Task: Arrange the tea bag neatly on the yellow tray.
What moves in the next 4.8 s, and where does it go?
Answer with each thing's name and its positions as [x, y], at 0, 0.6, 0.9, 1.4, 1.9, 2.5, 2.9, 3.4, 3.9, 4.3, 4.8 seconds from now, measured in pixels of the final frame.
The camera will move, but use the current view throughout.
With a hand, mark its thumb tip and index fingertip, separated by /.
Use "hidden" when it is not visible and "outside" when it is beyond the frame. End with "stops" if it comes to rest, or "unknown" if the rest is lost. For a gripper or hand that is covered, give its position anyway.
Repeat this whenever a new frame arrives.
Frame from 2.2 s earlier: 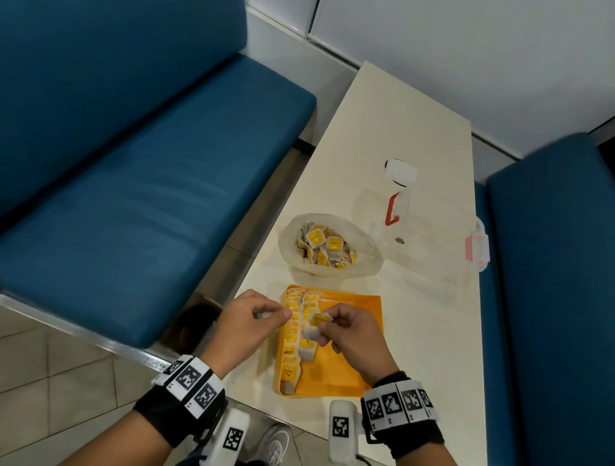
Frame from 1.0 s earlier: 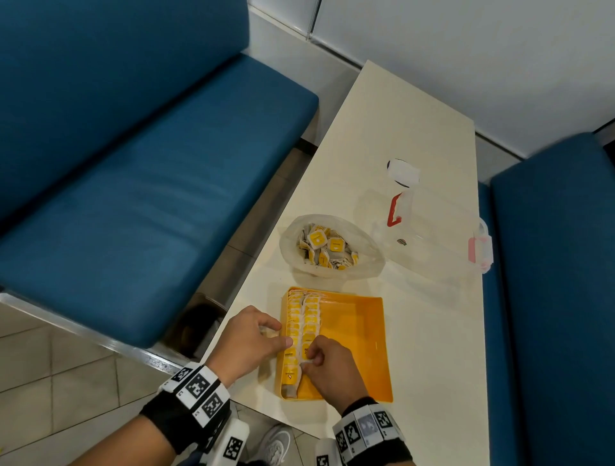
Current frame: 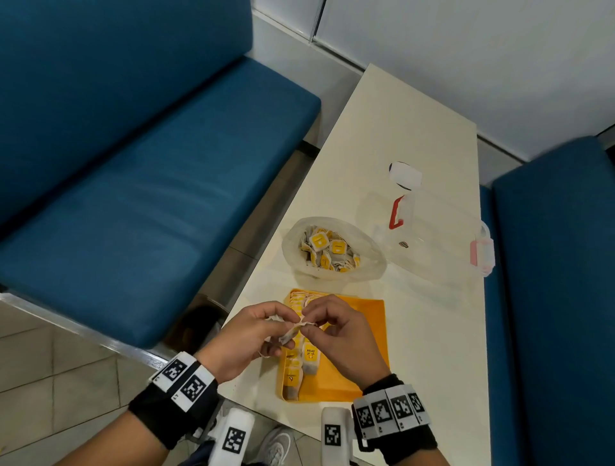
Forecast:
yellow tray: [334, 346] [334, 346] [334, 346] [334, 346] [334, 346] [334, 346] [334, 346] [334, 346] [323, 333] [322, 334] [325, 339]
tea bag with yellow tag: [291, 332] [307, 320] [318, 357] [309, 363] [310, 362] [304, 357] [299, 352] [299, 352] [299, 352] hidden hidden
tea bag with yellow tag: hidden [278, 320] [263, 319] [265, 326] [262, 318] [271, 318] [302, 306] [326, 317] [300, 368] [297, 367] [297, 362]
left hand: [290, 328]/[298, 324] [302, 326]/[302, 326] [292, 324]/[283, 320] [292, 342]/[282, 328] [285, 328]/[284, 317] [273, 302]/[294, 295] [305, 318]/[307, 302] [279, 303]/[275, 296] [281, 341]/[271, 314] [281, 340]/[272, 311] [286, 344]/[276, 309]
right hand: [301, 328]/[306, 325] [309, 322]/[310, 319] [326, 349]/[328, 347] [312, 362]/[316, 360] [312, 347]/[319, 340] [272, 325]/[265, 312] [305, 306]/[309, 305] [331, 319]/[333, 319] [307, 363]/[305, 361] [301, 369]/[312, 357] [296, 364]/[304, 360]

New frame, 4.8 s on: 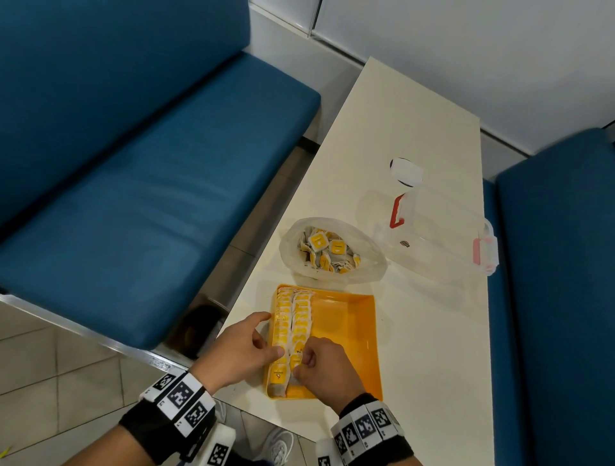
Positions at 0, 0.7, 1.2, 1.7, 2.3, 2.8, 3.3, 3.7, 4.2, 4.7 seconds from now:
bunch of tea bags: hidden hidden hidden hidden hidden hidden hidden [352, 228] [351, 226] [371, 216]
left hand: [285, 348]/[275, 312] [339, 268]/[320, 259] [325, 269]/[318, 246] [321, 271]/[323, 246] [321, 265]/[323, 248] [333, 238]/[335, 237] [333, 237]/[335, 243] [351, 233]/[359, 223] [361, 244]/[360, 226] [375, 222]/[374, 216]
right hand: [296, 368]/[304, 364] [366, 267]/[370, 250] [366, 264]/[368, 246] [369, 266]/[371, 246] [370, 267]/[373, 246] [379, 257]/[385, 240] [379, 256]/[383, 237] [388, 255]/[391, 237] [387, 258]/[389, 240] [384, 260]/[389, 242]

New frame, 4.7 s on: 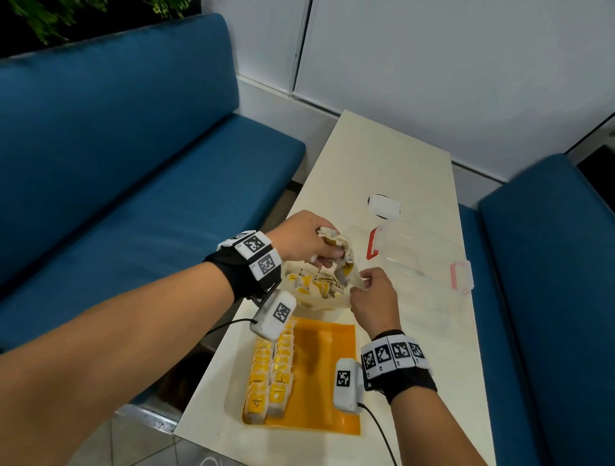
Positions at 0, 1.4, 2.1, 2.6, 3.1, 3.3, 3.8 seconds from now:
clear plastic bag of tea bags: [317, 282] [304, 284] stops
bunch of tea bags: [336, 250] [267, 329] [250, 342] [246, 331] [253, 331] [253, 328] [241, 334]
tea bag with yellow tag: hidden hidden hidden [265, 325] [283, 323] [281, 319] [286, 326]
left hand: [340, 255]/[340, 249] [263, 293]/[287, 315] [259, 312]/[269, 322] [251, 307]/[262, 313] [257, 309]/[269, 307] [254, 309]/[266, 306] [242, 312]/[252, 310]
right hand: [357, 290]/[361, 273] [277, 335]/[276, 308] [253, 349]/[245, 313] [266, 332]/[262, 294] [275, 328]/[288, 309] [282, 321]/[290, 317] [293, 328]/[295, 321]

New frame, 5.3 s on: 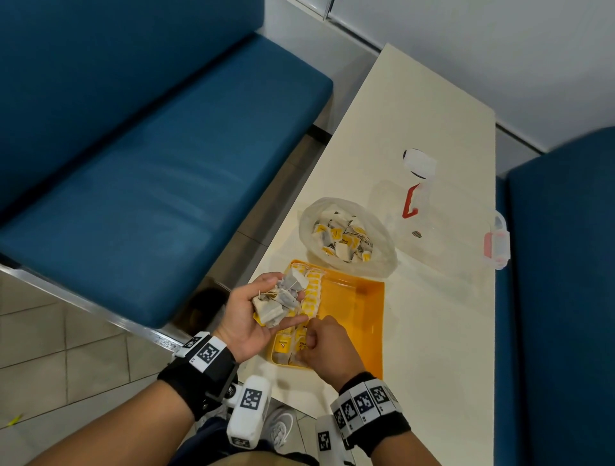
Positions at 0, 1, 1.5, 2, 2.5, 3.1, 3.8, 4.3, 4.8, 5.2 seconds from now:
bunch of tea bags: [279, 299] [282, 299] [285, 302] [286, 306] [286, 310] [287, 309] [286, 300] stops
tea bag with yellow tag: hidden [300, 281] [311, 279] [331, 265] [340, 255] [303, 287] [343, 282] [320, 321] [302, 352] [302, 352]
left hand: [279, 281]/[287, 278] [285, 282]/[294, 280] [293, 279]/[303, 279] [291, 274]/[305, 279] [294, 279]/[308, 281] [300, 276]/[305, 274] [294, 267]/[301, 272] [288, 267]/[297, 271] [290, 268]/[299, 272] [291, 271]/[300, 273]
right hand: [300, 355]/[309, 344] [313, 311]/[320, 299] [322, 277]/[318, 273] [342, 258]/[337, 256] [355, 244]/[351, 242] [303, 284]/[301, 281] [347, 284]/[343, 279] [311, 345]/[302, 345] [308, 344]/[306, 341] [301, 356]/[312, 343]

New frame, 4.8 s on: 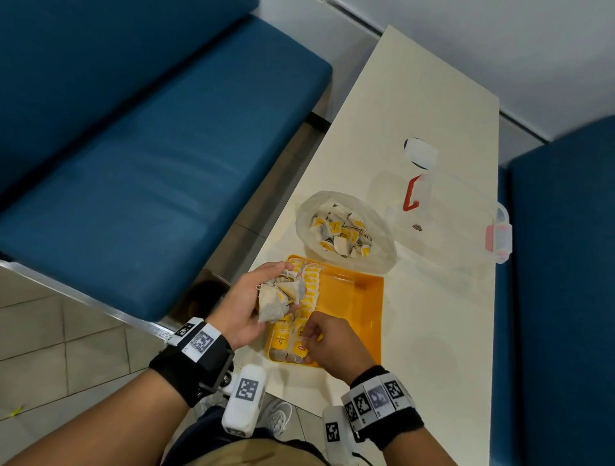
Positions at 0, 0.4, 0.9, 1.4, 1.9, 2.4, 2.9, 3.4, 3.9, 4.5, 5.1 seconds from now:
yellow tray: [328, 314] [328, 314] [320, 328] [318, 333] stops
bunch of tea bags: [280, 296] [281, 298] [267, 315] [283, 315] [284, 315] [287, 306] [280, 294] [276, 294] [277, 297] [268, 294] [263, 298]
tea bag with yellow tag: [300, 349] [299, 349] [291, 365] [290, 377] stops
tea bag with yellow tag: hidden hidden hidden hidden [308, 308] [313, 306] [341, 299] [324, 295] [317, 289] stops
tea bag with yellow tag: hidden hidden [255, 324] [274, 321] [274, 322] [274, 367] stops
left hand: [287, 265]/[296, 269] [288, 268]/[297, 270] [273, 284]/[284, 284] [296, 282]/[311, 287] [296, 281]/[313, 290] [295, 281]/[309, 290] [288, 268]/[305, 279] [286, 270]/[301, 278] [287, 273]/[302, 281] [276, 269]/[290, 277] [269, 272]/[286, 279]
right hand: [306, 340]/[303, 337] [299, 352]/[310, 339] [292, 354]/[308, 361] [308, 310]/[305, 301] [313, 308]/[302, 289] [329, 308]/[327, 307] [353, 301]/[349, 298] [334, 294]/[328, 290] [331, 287]/[328, 288] [289, 350]/[293, 329] [280, 353]/[274, 350]

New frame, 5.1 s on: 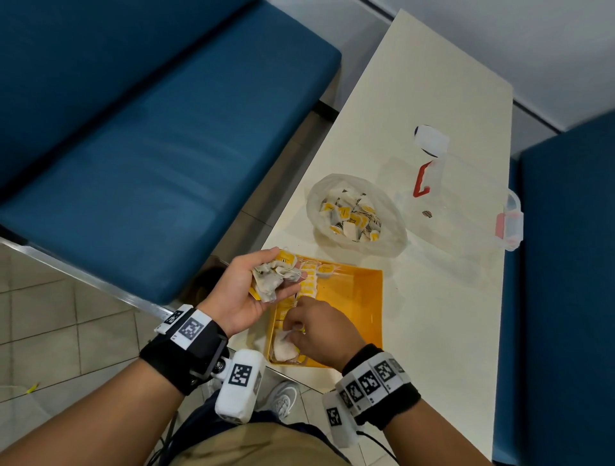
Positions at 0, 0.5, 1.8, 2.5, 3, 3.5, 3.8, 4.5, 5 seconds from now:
bunch of tea bags: [274, 278] [286, 284] [272, 278] [280, 282] [291, 294] [293, 290] [289, 279] [283, 275] [279, 276]
tea bag with yellow tag: [284, 347] [299, 269] [274, 274] [284, 280] [291, 299] [290, 295] [288, 283] [282, 280] [276, 281]
left hand: [281, 252]/[297, 261] [298, 252]/[313, 257] [279, 251]/[286, 251] [291, 257]/[301, 255] [310, 272]/[323, 267] [309, 269]/[325, 263] [304, 259]/[320, 257] [297, 256]/[312, 251] [291, 256]/[307, 250]
right hand: [289, 332]/[284, 330] [309, 264]/[313, 259] [276, 345]/[274, 347] [328, 273]/[334, 275] [332, 281]/[328, 282] [332, 271]/[319, 276] [337, 288]/[312, 283] [328, 316]/[320, 319] [350, 302]/[341, 288]

